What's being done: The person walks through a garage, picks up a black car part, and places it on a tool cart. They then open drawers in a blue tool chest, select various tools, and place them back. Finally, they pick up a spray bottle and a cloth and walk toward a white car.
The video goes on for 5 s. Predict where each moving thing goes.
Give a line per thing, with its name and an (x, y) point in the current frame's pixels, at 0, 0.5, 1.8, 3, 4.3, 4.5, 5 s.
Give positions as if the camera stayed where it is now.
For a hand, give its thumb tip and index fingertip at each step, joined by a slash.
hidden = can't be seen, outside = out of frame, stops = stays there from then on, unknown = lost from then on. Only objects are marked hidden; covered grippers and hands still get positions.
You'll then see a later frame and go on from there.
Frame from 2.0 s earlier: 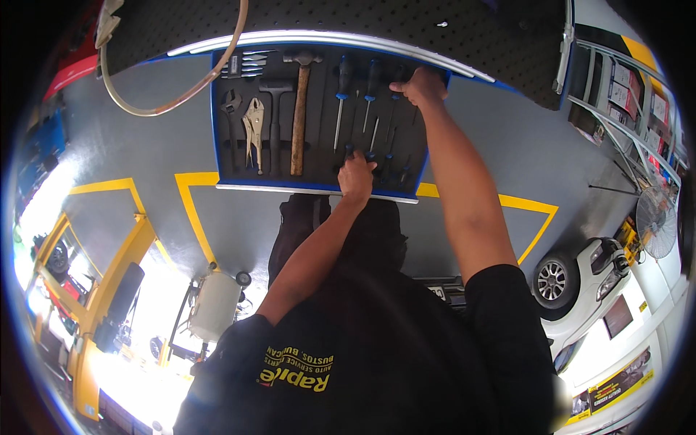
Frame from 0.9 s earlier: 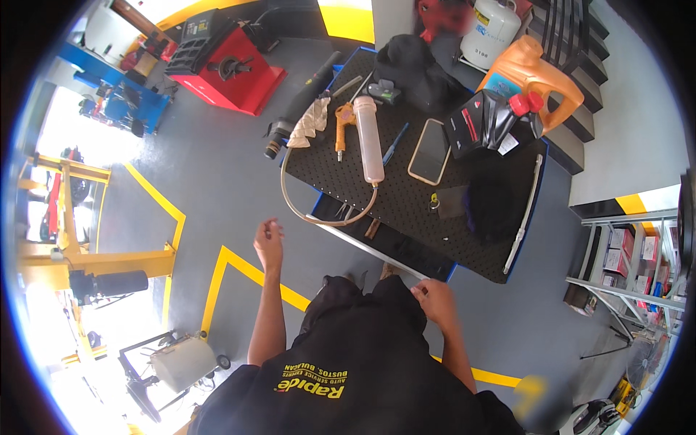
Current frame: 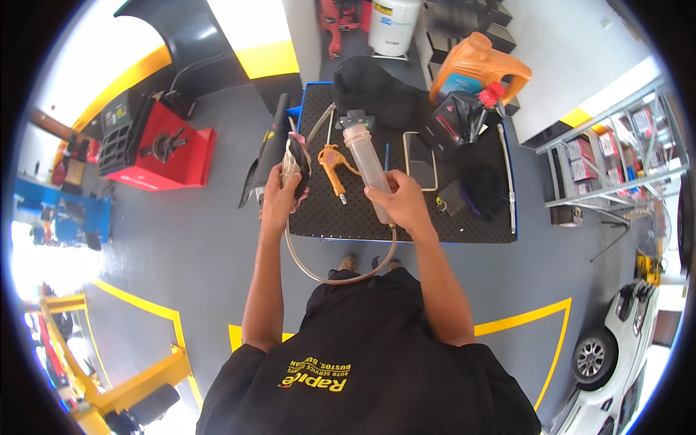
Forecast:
translucent plastic bottle with hose: (370, 172) (428, 222) (599, 328) (645, 289) (661, 260) (661, 263) (662, 280)
pink, black and beige rag: (296, 165) (398, 233) (573, 272) (630, 257) (638, 235) (639, 232) (644, 245)
left hand: (299, 175)/(297, 166) (400, 232)/(410, 211) (575, 267)/(575, 267) (632, 254)/(630, 257) (632, 247)/(630, 247) (640, 232)/(638, 231) (644, 247)/(643, 247)
right hand: (368, 191)/(379, 183) (426, 258)/(445, 225) (592, 336)/(598, 335) (643, 292)/(645, 293) (660, 262)/(660, 263) (660, 264)/(660, 266) (661, 279)/(661, 282)

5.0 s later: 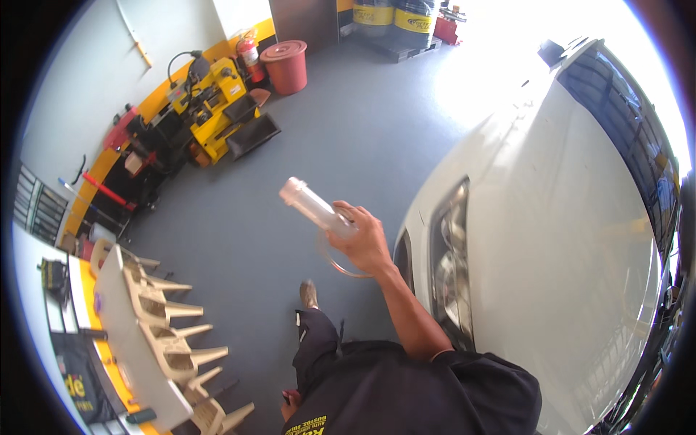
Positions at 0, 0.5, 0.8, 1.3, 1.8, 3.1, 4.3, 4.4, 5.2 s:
translucent plastic bottle with hose: (318, 209) (401, 136) (412, 120) (441, 88) (454, 133) (488, 69) (408, 8) (406, 8) (404, 25)
pink, black and beige rag: (291, 399) (251, 202) (297, 103) (363, 68) (403, 52) (447, 21) (441, 13) (442, 12) (445, 5)
left hand: (293, 390)/(293, 389) (255, 189)/(252, 195) (298, 94)/(296, 96) (342, 98)/(334, 105) (404, 48)/(402, 51) (443, 17)/(443, 20) (437, 11)/(437, 12) (438, 11)/(438, 12) (445, 3)/(441, 5)
right hand: (327, 237)/(333, 208) (396, 116)/(409, 110) (413, 92)/(423, 92) (440, 61)/(448, 60) (451, 101)/(459, 105) (485, 53)/(489, 54) outside outside (438, 27)/(437, 29)

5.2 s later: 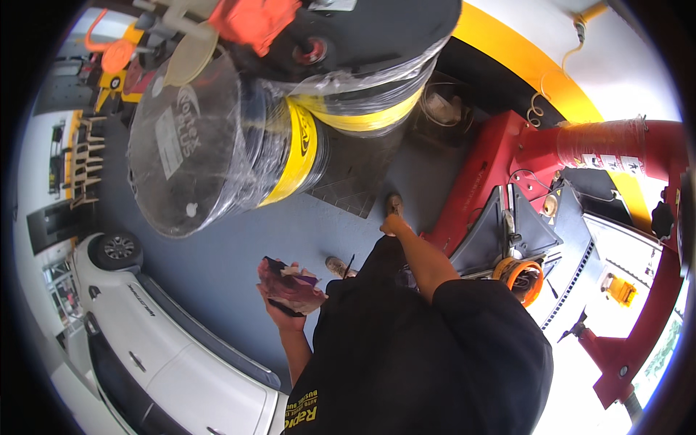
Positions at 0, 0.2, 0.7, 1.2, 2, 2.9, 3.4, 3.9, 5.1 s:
pink, black and beige rag: (290, 286) (272, 299) (218, 274) (158, 272) hidden hidden hidden (81, 183) (95, 265)
left hand: (258, 286)/(270, 263) (239, 306)/(244, 285) (187, 305)/(184, 287) (136, 289)/(138, 276) (85, 225)/(92, 213) (51, 231)/(44, 226) (48, 226)/(45, 222) (59, 218)/(60, 213) (81, 268)/(83, 269)
right hand: (384, 228)/(388, 224) (354, 203)/(357, 202) (166, 246)/(148, 260) (133, 272)/(135, 263) (148, 169)/(153, 162) (97, 165)/(99, 161) (93, 175)/(95, 171) (76, 190)/(78, 187) (89, 266)/(90, 266)

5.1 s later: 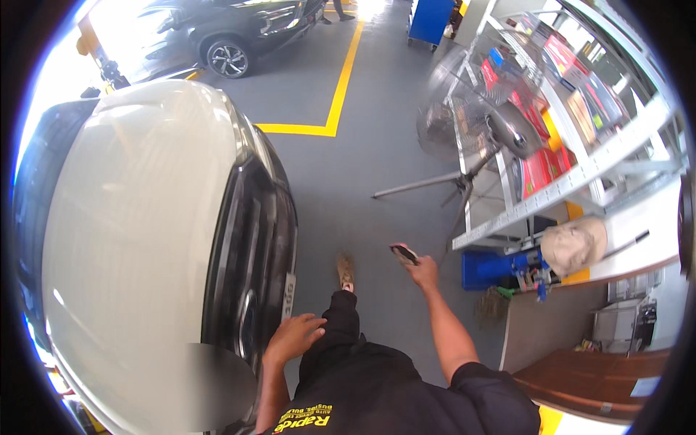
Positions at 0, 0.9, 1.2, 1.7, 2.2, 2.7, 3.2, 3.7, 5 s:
pink, black and beige rag: (405, 256) (373, 92) (387, 78) (396, 88) (411, 49) (423, 4) outside stops
orange air blow gun: hidden hidden hidden hidden hidden outside outside outside (409, 11)
left hand: (322, 332)/(323, 320) (320, 71)/(322, 72) (304, 58)/(304, 62) (339, 9)/(338, 13) (330, 39)/(327, 44) (352, 18)/(349, 22) (365, 4)/(364, 6) (372, 3)/(370, 5) (408, 20)/(405, 24)
right hand: (406, 264)/(414, 261) (370, 86)/(373, 90) (384, 72)/(387, 75) (393, 77)/(396, 82) (408, 41)/(411, 45) outside/(422, 0) outside outside (408, 13)/(411, 12)

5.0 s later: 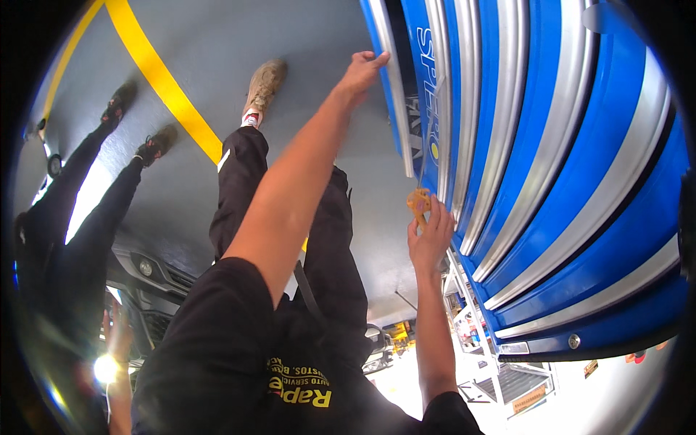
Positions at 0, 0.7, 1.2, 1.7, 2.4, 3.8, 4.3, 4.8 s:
orange air blow gun: (420, 203) (365, 116) hidden hidden hidden hidden hidden hidden
blue pen-shaped tool: (668, 273) (668, 273) (668, 273) (604, 364) hidden hidden hidden hidden
deep blue drawer with logo: (402, 98) (365, 82) hidden hidden hidden hidden hidden hidden
blue drawer with sockets and ratchets: (593, 299) (593, 299) (593, 299) (551, 197) (483, 252) hidden hidden hidden
left hand: (387, 52)/(370, 54) (338, 79)/(324, 72) (455, 57)/(454, 53) (653, 168)/(620, 138) (413, 291)/(373, 216) (115, 142)/(128, 133) (52, 145)/(64, 136) unknown
right hand: (418, 221)/(434, 197) (356, 171)/(362, 154) (650, 319)/(647, 308) (583, 358)/(585, 350) (431, 347)/(446, 341) unknown

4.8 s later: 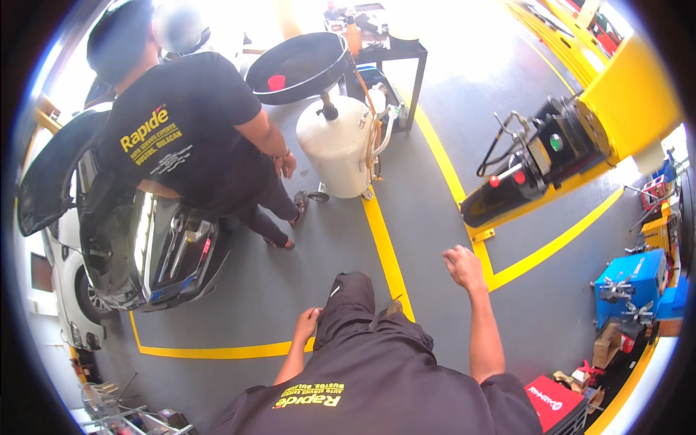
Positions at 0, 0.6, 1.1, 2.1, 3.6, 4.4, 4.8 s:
white wheeled oil drainer with black pan: (337, 141) (337, 141) (349, 143) (350, 227) (188, 310) (185, 372) (189, 396)
left hand: (318, 310)/(322, 312) (311, 298)/(317, 298) (426, 325)/(428, 323) (382, 405)/(383, 401) (162, 382)/(166, 382) (138, 365)/(142, 364) (151, 397)/(154, 396)
right hand: (448, 259)/(447, 255) (395, 153)/(385, 144) (391, 158)/(383, 150) (319, 248)/(329, 250) (185, 332)/(193, 333) (166, 390)/(168, 389) (175, 417)/(177, 417)

